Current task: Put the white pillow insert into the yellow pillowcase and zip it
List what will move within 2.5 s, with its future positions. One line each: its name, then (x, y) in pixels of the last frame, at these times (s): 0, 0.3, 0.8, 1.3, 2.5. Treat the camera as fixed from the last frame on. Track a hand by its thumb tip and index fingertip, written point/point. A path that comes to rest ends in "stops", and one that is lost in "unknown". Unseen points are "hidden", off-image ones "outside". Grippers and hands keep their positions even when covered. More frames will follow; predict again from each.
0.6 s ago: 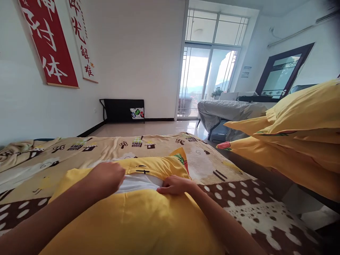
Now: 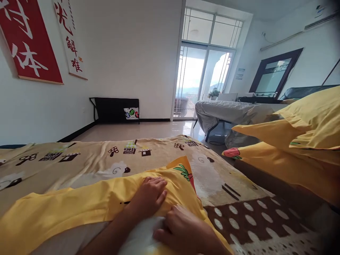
yellow pillowcase: (106, 207) (106, 208) (99, 210) (103, 211) (115, 220)
white pillow insert: (96, 239) (105, 239) (104, 251) (106, 250) (99, 254)
left hand: (163, 193)/(168, 186) (161, 189)/(166, 189) (186, 246)/outside (166, 230)/(176, 216) (191, 203)/(201, 194)
right hand: (155, 233)/(168, 236) (168, 216)/(173, 227) (179, 211)/(165, 196) (185, 193)/(177, 190) (197, 188)/(186, 181)

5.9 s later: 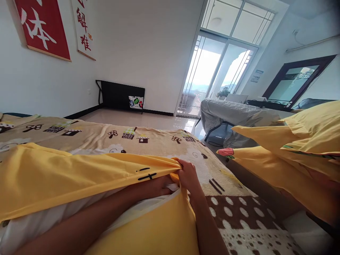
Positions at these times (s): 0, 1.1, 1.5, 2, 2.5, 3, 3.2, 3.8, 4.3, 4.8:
white pillow insert: (85, 208) (92, 204) stops
left hand: (173, 189)/(177, 194) (174, 193)/(181, 188) (172, 187)/(177, 185) (171, 194)/(181, 186) (170, 192)/(175, 188) (170, 188)/(176, 180) (170, 190)/(177, 180) (171, 189)/(175, 182) (173, 188)/(179, 176) (172, 187)/(178, 176)

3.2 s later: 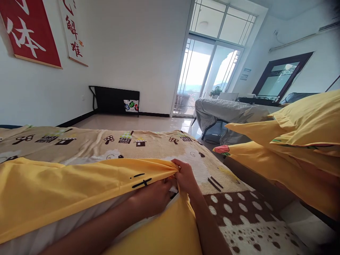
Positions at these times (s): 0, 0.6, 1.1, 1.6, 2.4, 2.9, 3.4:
left hand: (169, 192)/(175, 182) (170, 192)/(174, 184) (172, 191)/(177, 178) (171, 190)/(176, 178) (170, 193)/(171, 197) (170, 195)/(173, 197) (170, 188)/(166, 195)

